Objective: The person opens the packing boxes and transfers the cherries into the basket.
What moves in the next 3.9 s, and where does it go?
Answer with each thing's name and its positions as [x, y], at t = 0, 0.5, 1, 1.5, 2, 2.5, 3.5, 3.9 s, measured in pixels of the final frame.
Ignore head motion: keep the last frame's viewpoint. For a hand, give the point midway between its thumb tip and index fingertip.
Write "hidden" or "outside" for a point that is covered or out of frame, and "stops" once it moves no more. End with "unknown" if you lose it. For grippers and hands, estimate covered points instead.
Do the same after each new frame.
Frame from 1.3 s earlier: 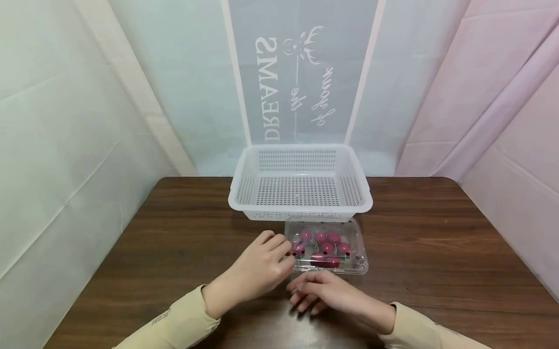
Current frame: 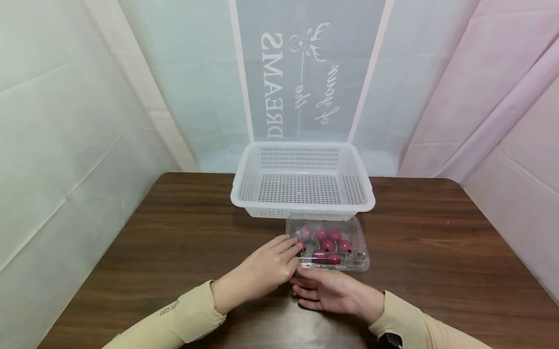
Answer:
left hand: [297, 263] [298, 262] [303, 263] [305, 266] [304, 264] [306, 263] [356, 268] [371, 268]
right hand: [300, 272] [302, 271] [300, 272] [300, 273] [300, 274] [300, 273] [357, 282] [370, 273]

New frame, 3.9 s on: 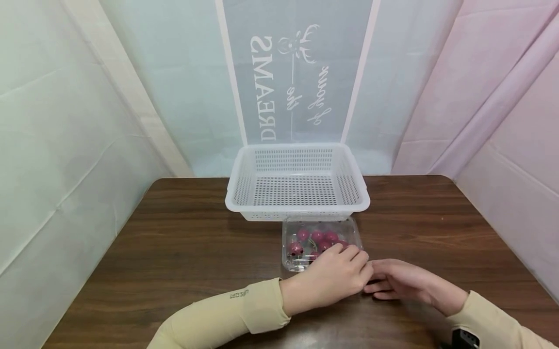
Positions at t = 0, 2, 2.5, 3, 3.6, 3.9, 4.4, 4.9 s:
left hand: [368, 269] [376, 262] [376, 261] [370, 263] [342, 261] [337, 257] stops

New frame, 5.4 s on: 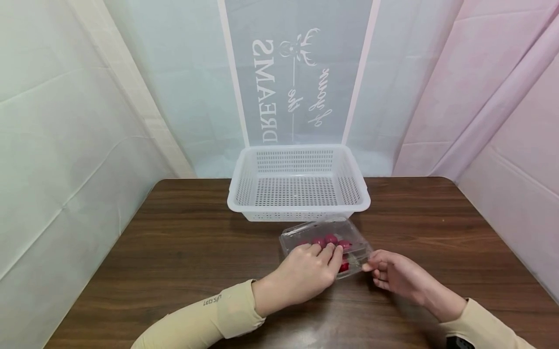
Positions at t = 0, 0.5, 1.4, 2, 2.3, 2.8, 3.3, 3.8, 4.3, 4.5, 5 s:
clear plastic clamshell box: [327, 249] [333, 254] [341, 262] [338, 263] [336, 263] [331, 263] [326, 262] [316, 262] [310, 263] [306, 263] [299, 263]
left hand: [343, 256] [343, 246] [334, 238] [320, 232] [314, 231] [302, 230] [293, 229] [273, 233] [258, 239] [249, 246] [234, 258]
right hand: [377, 262] [386, 262] [395, 260] [392, 255] [389, 253] [381, 248] [375, 243] [371, 241] [366, 239] [363, 238] [355, 236]

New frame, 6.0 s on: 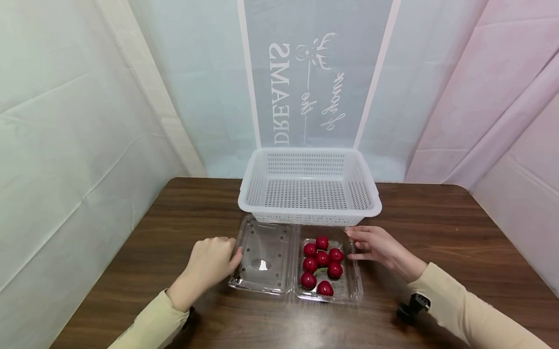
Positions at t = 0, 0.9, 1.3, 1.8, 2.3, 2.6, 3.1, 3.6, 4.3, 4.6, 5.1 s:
red cherry: [310, 250] [310, 250] [310, 250] [310, 250] [310, 250] [310, 250] [310, 250] [310, 250] [310, 250] [305, 240] [304, 241]
left hand: [234, 256] [244, 258] [247, 257] [248, 255] [277, 244] [291, 243] [299, 245] [299, 247] stops
right hand: [354, 234] [356, 231] [356, 231] [361, 231] [368, 235] [368, 235] [353, 236] [332, 241] [319, 244] [313, 245] [312, 250]

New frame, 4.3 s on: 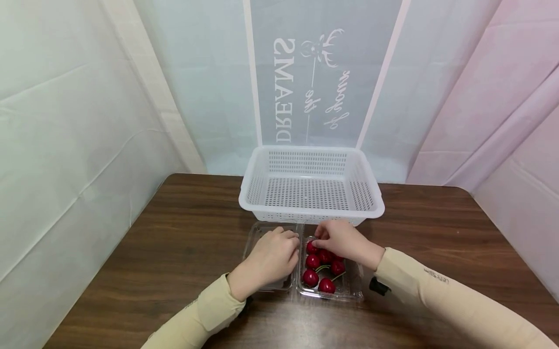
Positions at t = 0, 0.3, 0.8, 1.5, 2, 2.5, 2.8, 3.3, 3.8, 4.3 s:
red cherry: [312, 247] [311, 245] [310, 246] [312, 248] [317, 249] [319, 253] [321, 252] [322, 252] [326, 248] [327, 242]
right hand: [320, 244] [314, 245] [313, 250] [314, 253] [319, 255] [321, 259] [321, 258] [322, 257] [326, 252] [328, 246]

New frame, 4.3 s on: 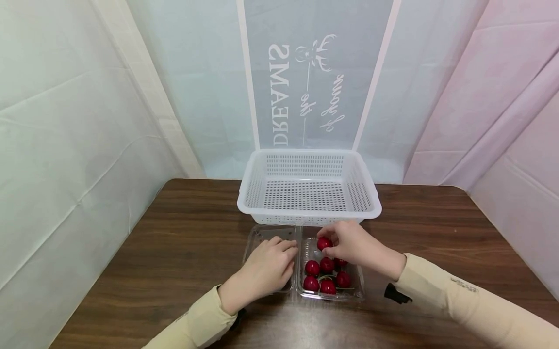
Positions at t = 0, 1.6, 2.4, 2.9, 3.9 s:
red cherry: [325, 243] [323, 198] [308, 181] [303, 178] [286, 172]
right hand: [326, 247] [324, 200] [309, 182] [304, 179] [287, 174]

